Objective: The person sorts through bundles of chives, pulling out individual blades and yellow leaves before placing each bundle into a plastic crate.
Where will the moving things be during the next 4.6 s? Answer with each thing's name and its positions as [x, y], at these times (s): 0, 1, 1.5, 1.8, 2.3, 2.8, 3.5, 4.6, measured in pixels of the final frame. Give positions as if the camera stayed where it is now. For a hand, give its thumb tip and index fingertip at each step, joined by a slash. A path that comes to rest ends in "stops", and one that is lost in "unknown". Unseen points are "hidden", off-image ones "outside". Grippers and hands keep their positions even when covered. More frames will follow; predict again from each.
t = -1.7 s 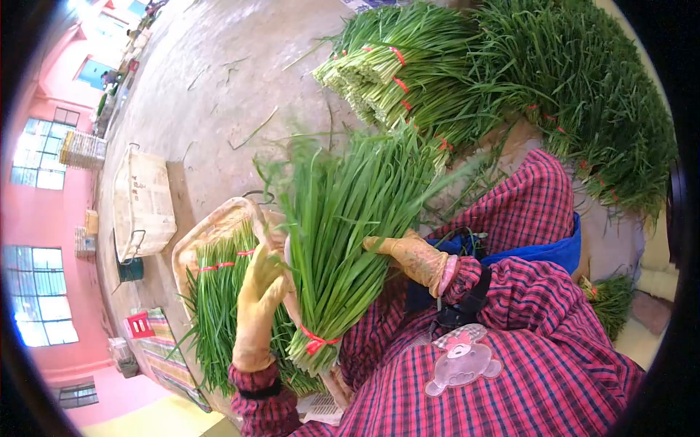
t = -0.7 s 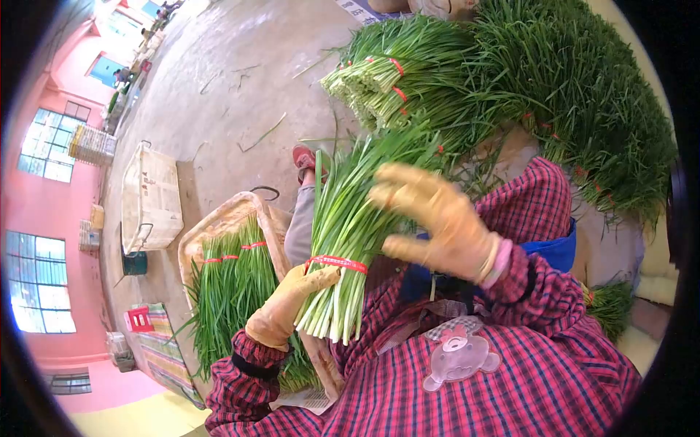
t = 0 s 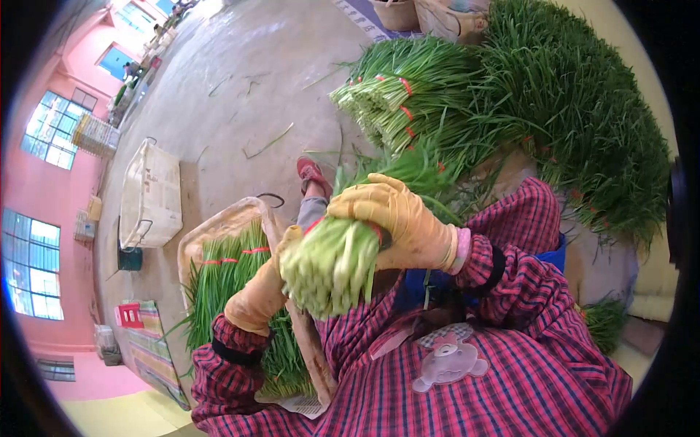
chive bundle with red band: [361, 229] [337, 200] [332, 198] [323, 199] [355, 193] [362, 192] [362, 190] [357, 190]
single chive blade: hidden hidden hidden hidden [271, 154] [146, 249] hidden hidden
left hand: [301, 237]/[326, 231] [338, 192]/[314, 178] [274, 206]/[231, 197] [277, 188]/[243, 177] [267, 162]/[257, 152] [143, 252]/[135, 243] [313, 175]/[294, 156] [175, 148]/[172, 135]
right hand: [360, 257]/[337, 210] [361, 256]/[368, 170] [348, 243]/[347, 183] [356, 245]/[357, 181] [372, 236]/[375, 176] [377, 230]/[383, 177] [376, 232]/[384, 175] [377, 229]/[379, 170]

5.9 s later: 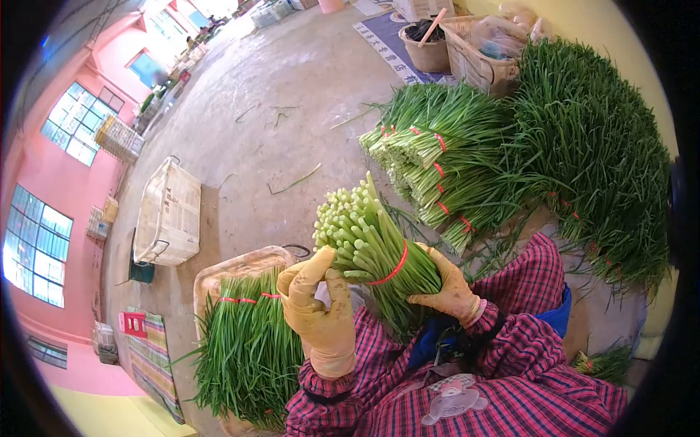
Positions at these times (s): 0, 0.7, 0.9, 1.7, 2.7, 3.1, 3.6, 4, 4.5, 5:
chive bundle with red band: [392, 265] [389, 263] [390, 263] [400, 255] [393, 268] [398, 265] [401, 254] [400, 253] [398, 257] [397, 261]
single chive blade: hidden hidden [335, 250] [415, 343] [439, 323] stops
single chive blade: hidden hidden hidden hidden hidden hidden [223, 184] [489, 337] stops
left hand: [338, 272]/[322, 252] [339, 266]/[336, 252] [327, 251]/[322, 241] [270, 332]/[266, 289] [348, 250]/[343, 239] [356, 250]/[358, 240] [113, 262]/[106, 240] [332, 270]/[329, 239] [348, 238]/[343, 219] [344, 247]/[336, 233]
right hand: [410, 302]/[415, 246] [407, 299]/[411, 246] [408, 299]/[412, 244] [416, 283]/[426, 239] [413, 291]/[414, 246] [414, 288]/[417, 243] [417, 283]/[425, 241] stops

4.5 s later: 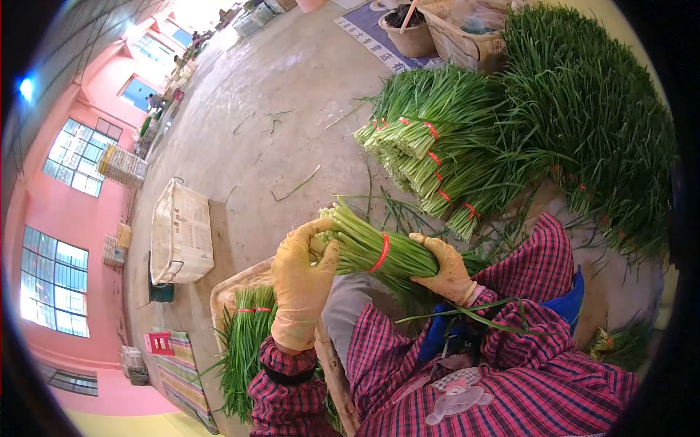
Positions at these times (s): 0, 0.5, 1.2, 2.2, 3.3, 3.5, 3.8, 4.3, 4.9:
chive bundle with red band: [394, 256] [392, 260] [393, 261] [317, 305] [320, 398] [315, 389] [331, 383] [316, 370] [319, 350]
left hand: [334, 247]/[327, 228] [332, 255]/[323, 242] [217, 235]/[218, 224] [322, 322]/[295, 287] [340, 417]/[327, 412] [344, 412]/[335, 409] [348, 406]/[341, 406] [330, 376]/[303, 361] [342, 356]/[317, 344]
right hand: [416, 277]/[415, 236] [415, 279]/[412, 239] [415, 280]/[414, 240] [372, 323]/[354, 255] [326, 388]/[309, 399] [314, 363]/[297, 369] [328, 353]/[315, 355] [326, 354]/[311, 353] [324, 342]/[317, 341]

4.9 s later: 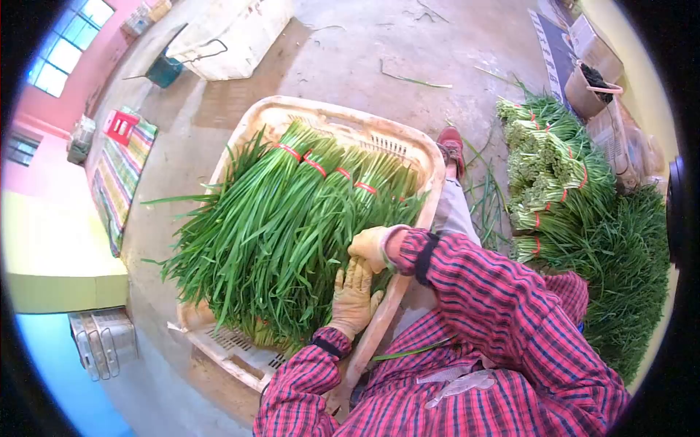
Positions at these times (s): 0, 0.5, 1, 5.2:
chive bundle with red band: [366, 273] [362, 278] [370, 299] hidden
left hand: [381, 293]/[365, 262] [380, 289]/[368, 259] [360, 281]/[352, 252] unknown
right hand: [377, 266]/[361, 257] [450, 216]/[443, 202] [508, 263]/[504, 255] unknown

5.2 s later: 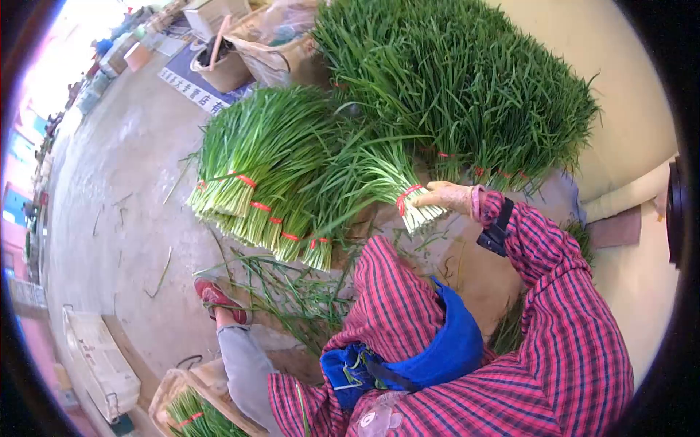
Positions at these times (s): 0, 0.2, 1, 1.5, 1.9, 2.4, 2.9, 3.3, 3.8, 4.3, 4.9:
chive bundle with red band: hidden [394, 198] [254, 395] [269, 386] [273, 377] [269, 373] [239, 410] outside [263, 432] [262, 429] outside

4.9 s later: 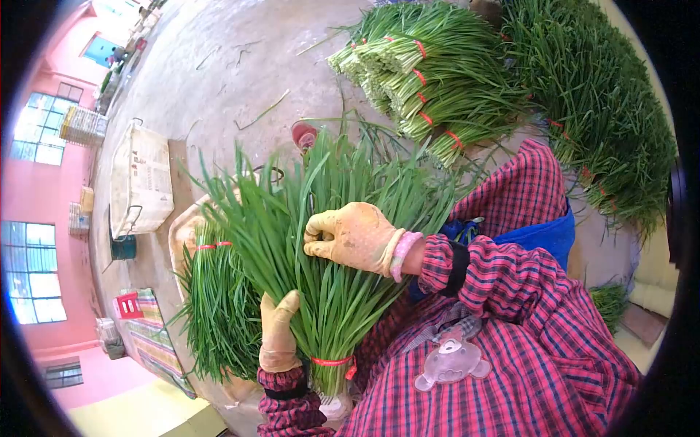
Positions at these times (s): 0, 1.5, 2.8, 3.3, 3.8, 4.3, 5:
chive bundle with red band: [323, 268] [332, 267] [338, 244] [340, 229] [330, 238] [344, 237] [347, 229]
left hand: [298, 295]/[291, 272] [305, 299]/[300, 280] [354, 308]/[319, 266] [311, 309]/[306, 276] [310, 280]/[303, 253] [321, 274]/[307, 248] [309, 265]/[308, 244]
right hand: [309, 249]/[315, 238] [317, 248]/[319, 231] [367, 298]/[353, 260] [380, 288]/[361, 253] [393, 298]/[360, 243] [374, 253]/[361, 231] [389, 247]/[372, 227]

